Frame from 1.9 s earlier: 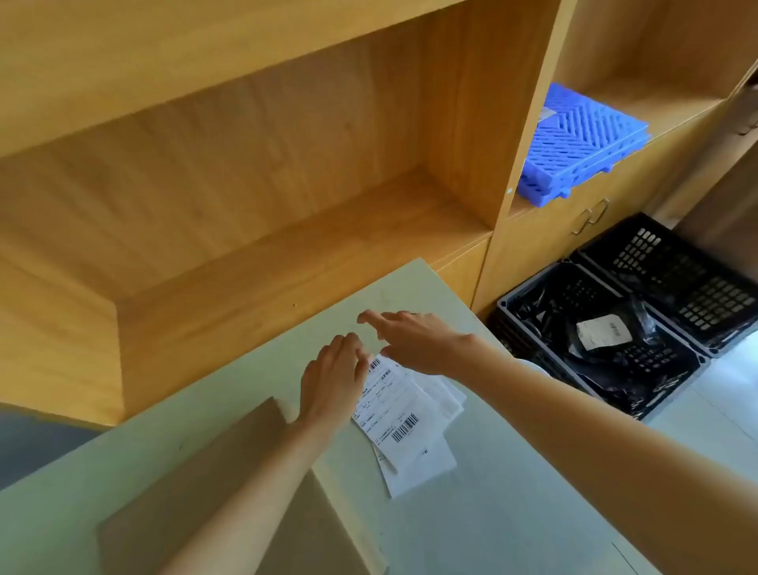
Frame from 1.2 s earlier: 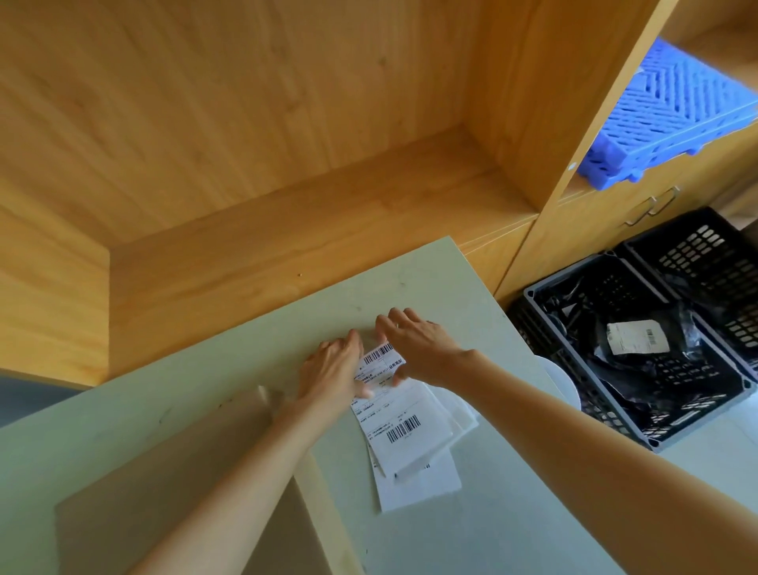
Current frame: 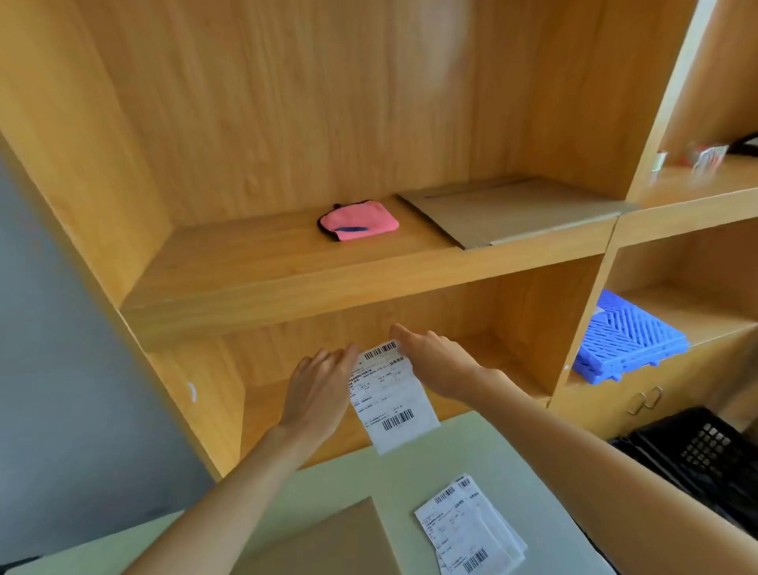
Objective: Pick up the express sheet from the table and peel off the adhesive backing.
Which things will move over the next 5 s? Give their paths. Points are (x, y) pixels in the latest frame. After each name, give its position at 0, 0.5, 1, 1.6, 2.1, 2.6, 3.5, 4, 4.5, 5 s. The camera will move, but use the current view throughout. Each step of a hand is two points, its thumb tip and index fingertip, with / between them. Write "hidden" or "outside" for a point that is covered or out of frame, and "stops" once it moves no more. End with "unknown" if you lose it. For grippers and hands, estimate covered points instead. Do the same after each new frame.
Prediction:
white express sheet with barcodes: (390, 397) (155, 293) outside outside outside outside outside outside outside outside
left hand: (331, 380)/(350, 366) (154, 207)/(155, 229) outside outside outside outside (44, 40)/(77, 104) (23, 34)/(53, 73) outside/(47, 60) (90, 128)/(53, 98)
right hand: (422, 351)/(400, 343) (258, 225)/(246, 230) (88, 92)/(68, 80) (61, 21)/(60, 54) (72, 27)/(66, 49) (70, 37)/(57, 58) (100, 46)/(89, 70) (176, 37)/(176, 80) (146, 35)/(158, 84) (115, 91)/(122, 83)

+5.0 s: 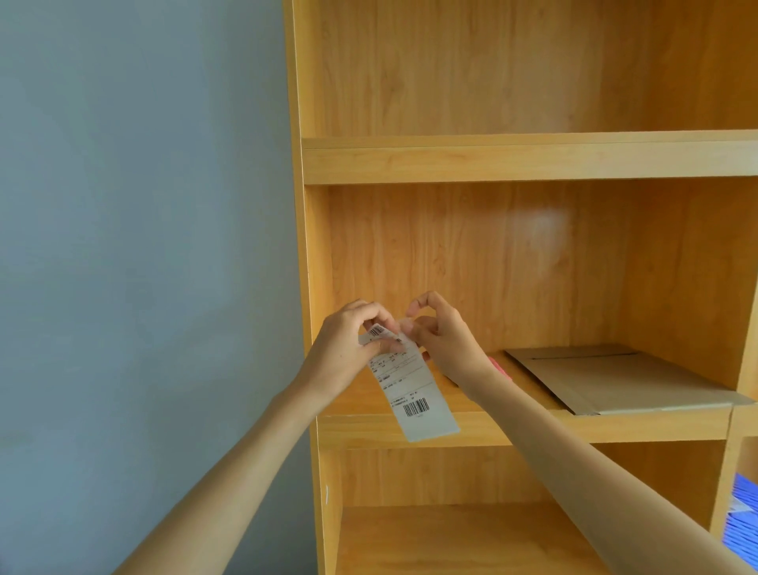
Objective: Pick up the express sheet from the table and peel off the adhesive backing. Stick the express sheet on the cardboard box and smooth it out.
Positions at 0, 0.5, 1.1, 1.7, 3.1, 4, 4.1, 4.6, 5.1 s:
white express sheet with barcodes: (407, 382) (408, 375) (385, 374) (393, 369) (397, 293) (461, 374) (485, 399) (579, 518) outside
translucent white backing paper: hidden hidden hidden hidden (403, 385) (521, 387) (545, 404) (648, 528) outside
left hand: (405, 345)/(395, 332) (391, 333)/(404, 336) (385, 322)/(402, 318) (376, 342)/(358, 327) (377, 252)/(369, 247) (443, 333)/(442, 332) (468, 356)/(466, 357) (558, 467)/(553, 473) (600, 544)/(594, 549)
right hand: (406, 323)/(409, 319) (419, 341)/(402, 348) (411, 348)/(388, 356) (402, 340)/(390, 341) (407, 384)/(409, 361) (521, 385)/(515, 364) (547, 402)/(537, 382) (650, 520)/(637, 499) outside

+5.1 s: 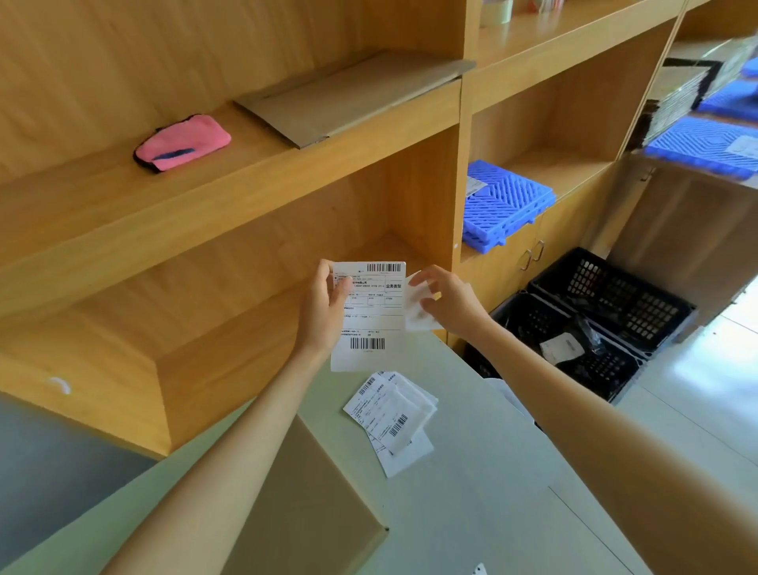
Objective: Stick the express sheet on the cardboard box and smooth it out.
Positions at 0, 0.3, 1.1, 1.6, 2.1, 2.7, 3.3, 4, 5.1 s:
white express sheet with barcodes: (370, 315) (383, 338) (389, 361) (384, 368) (353, 365) (261, 461) (262, 525) (275, 519) (276, 518)
translucent white backing paper: (419, 306) (428, 331) (422, 398) (426, 414) (427, 453) stops
left hand: (347, 277)/(344, 283) (364, 302)/(360, 310) (372, 328)/(369, 337) (367, 332)/(366, 341) (330, 334)/(325, 344) (224, 407)/(223, 443) (226, 472)/(210, 516) (240, 479)/(226, 505) (227, 483)/(212, 496)
right hand: (429, 299)/(415, 284) (437, 328)/(423, 305) (434, 389)/(425, 370) (428, 397)/(431, 378) (359, 327)/(368, 332) (238, 406)/(277, 409) (241, 468)/(267, 474) (243, 474)/(274, 458) (265, 452)/(297, 456)

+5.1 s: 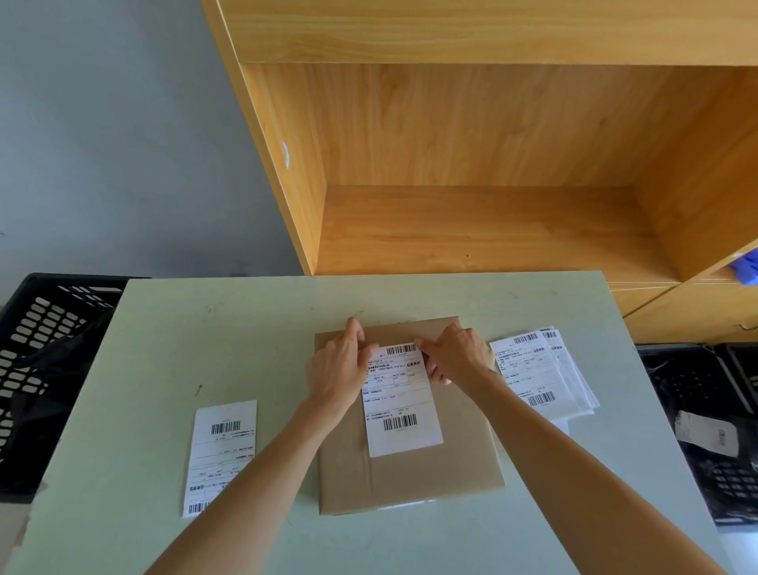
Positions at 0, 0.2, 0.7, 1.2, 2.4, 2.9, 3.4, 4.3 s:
left hand: (373, 339)/(356, 341) (356, 339)/(354, 335) (386, 365)/(357, 329) (371, 364)/(352, 330) (366, 342)/(355, 313) (389, 386)/(355, 348) (367, 389)/(359, 355) (353, 418)/(361, 377)
right hand: (414, 335)/(437, 358) (430, 332)/(441, 359) (396, 362)/(429, 323) (409, 359)/(433, 324) (423, 336)/(426, 307) (397, 380)/(426, 335) (424, 378)/(429, 340) (437, 401)/(434, 366)

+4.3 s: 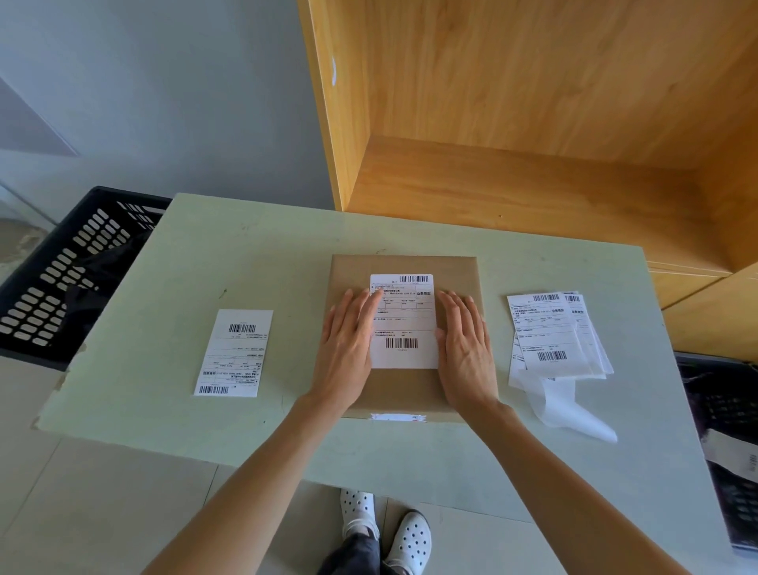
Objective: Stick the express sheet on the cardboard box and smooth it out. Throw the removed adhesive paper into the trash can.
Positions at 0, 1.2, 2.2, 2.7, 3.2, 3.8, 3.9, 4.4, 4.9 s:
translucent white backing paper: (567, 410) (567, 410) (562, 401) (624, 370) outside (737, 438) (729, 439) (680, 434) (634, 434)
left hand: (359, 332)/(372, 292) (406, 322)/(409, 298) (568, 352)/(589, 364) (663, 360)/(651, 353) outside (739, 412)/(748, 413) (729, 412)/(738, 413) (684, 413)/(695, 420) (621, 408)/(625, 419)
right hand: (443, 328)/(445, 295) (465, 330)/(463, 309) (574, 427)/(585, 382) (654, 371)/(654, 367) outside outside outside (707, 460)/(705, 452) (652, 455)/(649, 442)

